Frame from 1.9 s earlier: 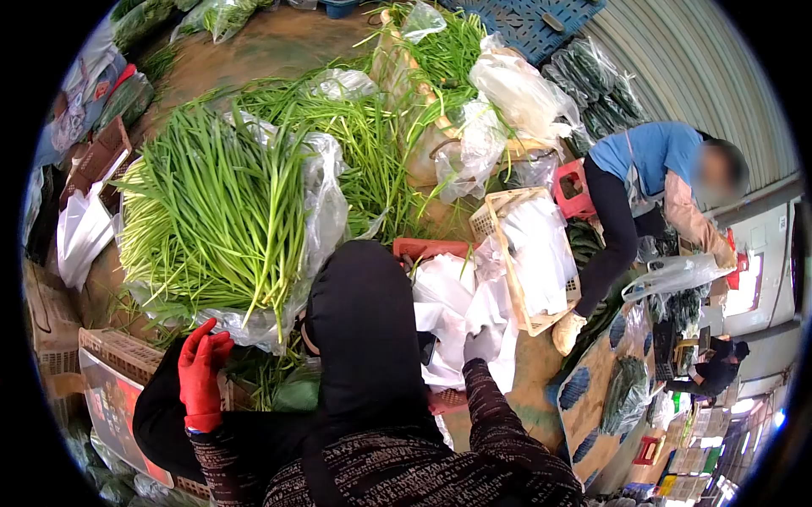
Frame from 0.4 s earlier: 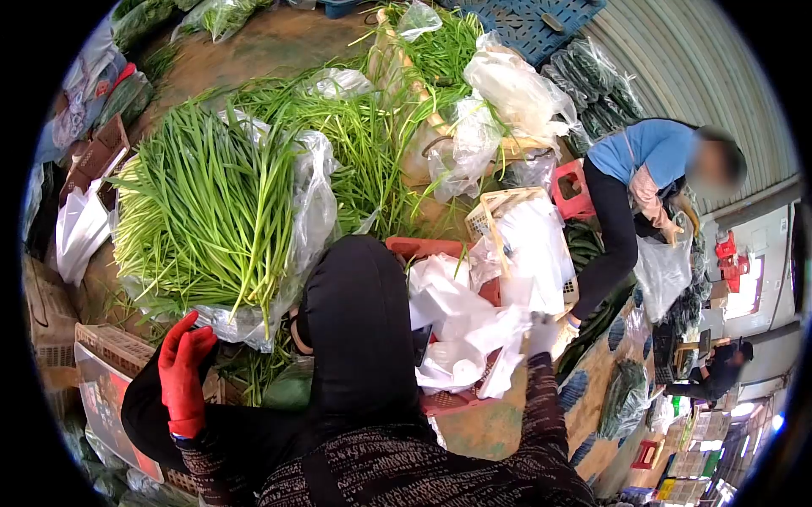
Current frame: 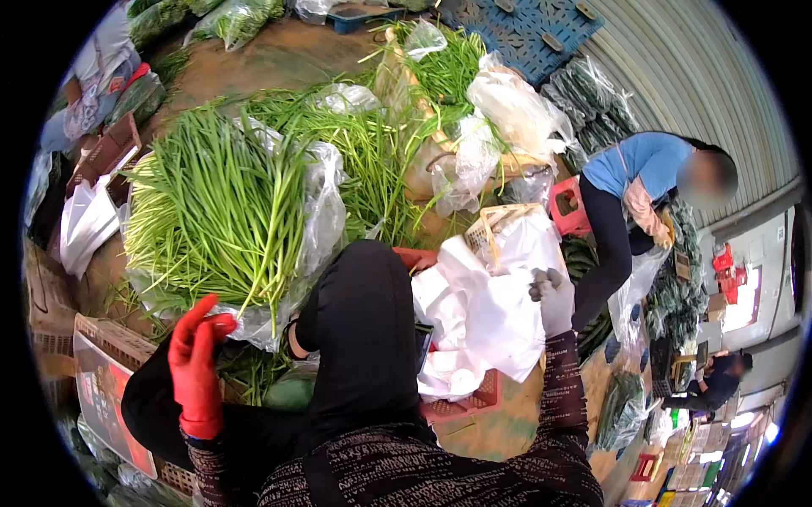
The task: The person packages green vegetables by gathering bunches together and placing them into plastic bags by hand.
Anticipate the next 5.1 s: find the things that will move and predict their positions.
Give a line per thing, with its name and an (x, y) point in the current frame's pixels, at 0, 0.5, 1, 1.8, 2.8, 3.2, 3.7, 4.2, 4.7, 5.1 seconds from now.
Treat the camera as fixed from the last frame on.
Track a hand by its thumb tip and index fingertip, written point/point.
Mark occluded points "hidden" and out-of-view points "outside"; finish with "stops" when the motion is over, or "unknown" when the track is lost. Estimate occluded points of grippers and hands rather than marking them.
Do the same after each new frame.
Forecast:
clear plastic bag: (497, 317) (481, 334) (465, 353) (406, 324) (277, 400) (199, 342) (180, 281) (168, 290) (190, 317) (184, 277)
stack of white plastic bags: (488, 317) (499, 343) (500, 370) (484, 326) (516, 364) stops
left hand: (207, 324)/(208, 301) (454, 340)/(466, 288) (443, 356)/(459, 359) (353, 402)/(360, 394) (282, 404)/(255, 323) (158, 317)/(156, 305) (113, 274)/(121, 273) (122, 326)/(90, 322) (107, 391)/(112, 379) (125, 378)/(107, 358)
right hand: (537, 274)/(532, 277) (416, 398)/(415, 387) (427, 391)/(455, 331) (480, 319)/(487, 309) (299, 366)/(277, 334) (265, 360)/(258, 335) (260, 239)/(214, 256) (218, 299)/(228, 299) (264, 238)/(270, 234) (337, 136)/(324, 137)

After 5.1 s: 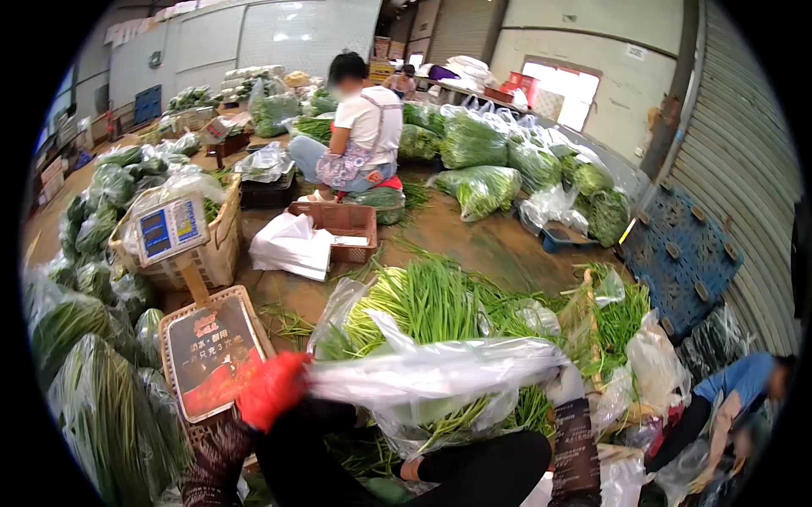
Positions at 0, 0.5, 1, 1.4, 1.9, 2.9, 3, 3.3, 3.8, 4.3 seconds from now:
clear plastic bag: (425, 378) (369, 392) (402, 219) (317, 274) (206, 303) (217, 345) stops
bunch of green chives: hidden hidden hidden hidden hidden hidden hidden (436, 343) (407, 346) (404, 338)
left hand: (308, 382)/(308, 360) (368, 377)/(386, 323) (232, 218)/(236, 175) (201, 277)/(197, 253) (103, 273)/(90, 239) (146, 278)/(145, 244) (302, 361)/(312, 349) (426, 397)/(421, 397) (402, 401)/(414, 409) (418, 412)/(417, 408)
right hand: (551, 355)/(544, 352) (434, 369)/(438, 357) (572, 219)/(578, 201) (409, 274)/(410, 264) (294, 233)/(283, 237) (485, 378)/(496, 387) (477, 374)/(503, 373) (467, 379)/(491, 376) (416, 397)/(419, 369) (413, 395)/(413, 374)

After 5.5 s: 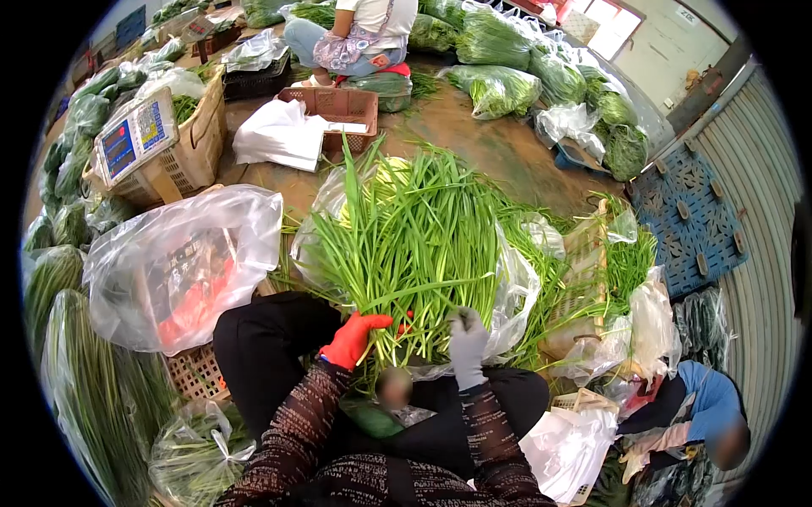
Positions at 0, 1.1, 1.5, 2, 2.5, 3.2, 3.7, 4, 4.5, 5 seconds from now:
left hand: (386, 323)/(398, 302) (408, 339)/(410, 325) (404, 333)/(407, 321) (402, 328)/(407, 321) (406, 334)/(415, 330) (405, 335)/(410, 318) (394, 328)/(394, 310) (395, 326)/(400, 305) stops
right hand: (452, 312)/(452, 311) (376, 369)/(380, 363) (610, 265)/(610, 255) (419, 323)/(426, 317) (439, 312)/(455, 280) (418, 331)/(423, 315) (450, 387)/(436, 381) (550, 261)/(562, 249) (470, 287)/(470, 283) (435, 270)/(476, 265)

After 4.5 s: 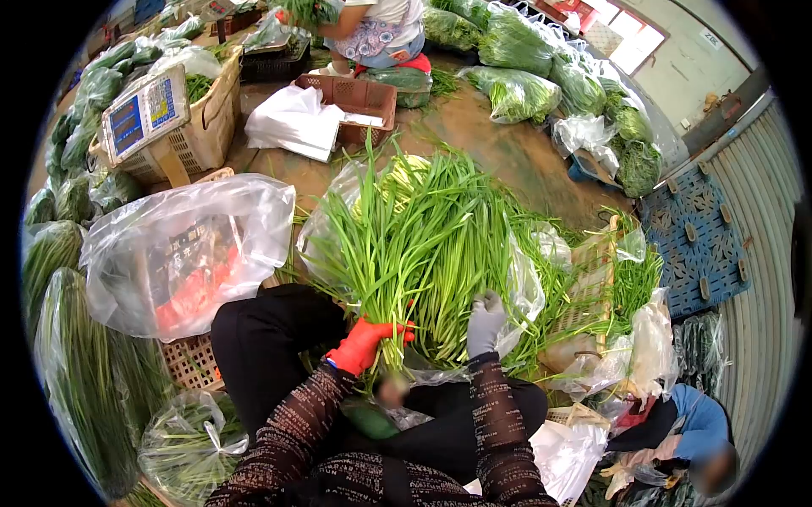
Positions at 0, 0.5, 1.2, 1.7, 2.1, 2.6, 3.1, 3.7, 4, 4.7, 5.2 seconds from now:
bunch of green chives: (383, 260) (386, 260) (386, 264) (388, 258) (392, 265) (403, 270) (410, 265) (414, 287) (417, 281) (410, 275) (412, 290)
handful of loose chive leaves: hidden hidden hidden hidden (453, 294) (327, 346) (563, 262) hidden hidden hidden hidden
few thin chive stalks: hidden hidden hidden hidden hidden hidden hidden (421, 363) (363, 365) (690, 246) hidden
left hand: (400, 329)/(406, 310) (406, 330)/(410, 310) (407, 332)/(410, 310) (406, 329)/(414, 309) (420, 321)/(428, 317) (420, 322)/(423, 321) (413, 324)/(424, 330) (404, 342)/(421, 350) (405, 356)/(415, 360) (416, 351)/(421, 341) (407, 346)/(434, 345)
right hand: (479, 295)/(480, 292) (446, 276)/(487, 274) (467, 286)/(486, 290) (489, 299)/(503, 290) (459, 312)/(453, 307) (351, 377)/(346, 366) (561, 247)/(546, 249) (442, 343)/(425, 350) (377, 362)/(363, 374) (690, 243)/(671, 242) (511, 304)/(515, 295)

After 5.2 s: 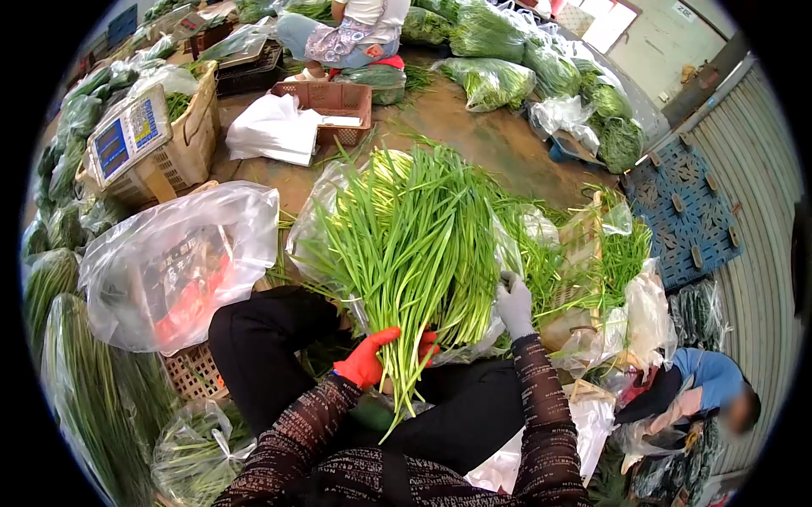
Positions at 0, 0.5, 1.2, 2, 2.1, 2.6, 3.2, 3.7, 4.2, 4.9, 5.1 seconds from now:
clear plastic bag: (180, 265) (180, 265) (180, 265) (179, 267) (179, 268) (187, 269) (162, 242) (172, 262) stops
bunch of green chives: (400, 279) (390, 319) (485, 288) (365, 39) (182, 98) (175, 310) (170, 246) stops
bunch of green chives: hidden hidden hidden hidden hidden hidden hidden (431, 236) (445, 253) (419, 260) (418, 260)
left hand: (398, 333)/(426, 331) (396, 381)/(422, 375) (403, 369)/(410, 352) (113, 316)/(65, 314) (113, 303)/(82, 300) (74, 324)/(80, 311) (49, 282)/(49, 283) unknown
right hand: (499, 286)/(503, 276) (436, 371)/(433, 369) (484, 341)/(467, 328) (207, 219)/(185, 193) (122, 276)/(104, 235) (222, 285)/(215, 267) (230, 212)/(222, 192) (464, 234)/(461, 229) (455, 314)/(482, 311) (425, 361)/(423, 339) (454, 345)/(461, 344)

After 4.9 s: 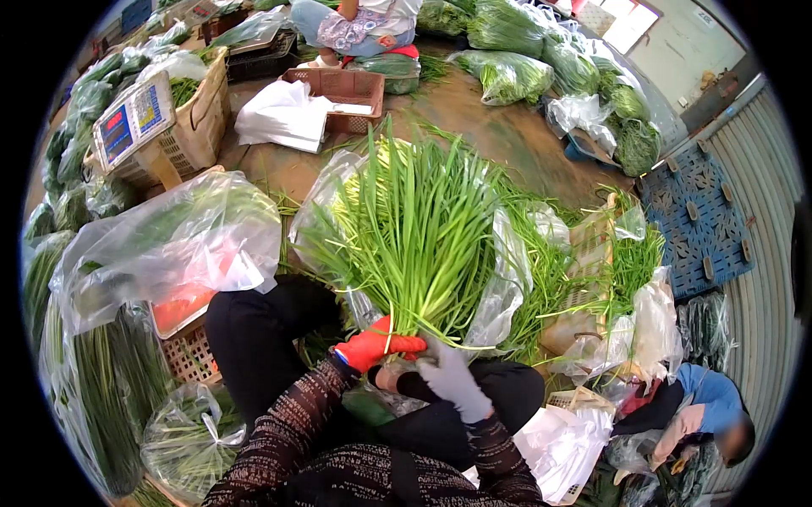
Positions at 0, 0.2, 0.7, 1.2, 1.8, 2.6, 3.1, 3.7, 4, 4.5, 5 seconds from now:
bunch of green chives: (419, 253) (418, 254) (441, 256) (441, 265) (416, 250) (400, 250) (401, 251) (443, 269) (505, 294) (617, 256) (457, 275)
left hand: (419, 347)/(422, 337) (425, 350)/(424, 335) (388, 332)/(389, 305) (398, 339)/(397, 337) (403, 331)/(405, 330) (377, 323)/(401, 328) (395, 327)/(408, 322) (412, 364)/(415, 335) (426, 408)/(446, 361) (417, 360)/(427, 349) (412, 334)/(401, 313)
right hand: (418, 360)/(418, 336) (449, 345)/(456, 345) (457, 325)/(461, 313) (429, 339)/(452, 331) (595, 276)/(607, 271) (462, 328)/(457, 324) (448, 338)/(451, 326) (405, 352)/(408, 334) (484, 352)/(471, 344) (583, 319)/(581, 332) (449, 357)/(428, 346)

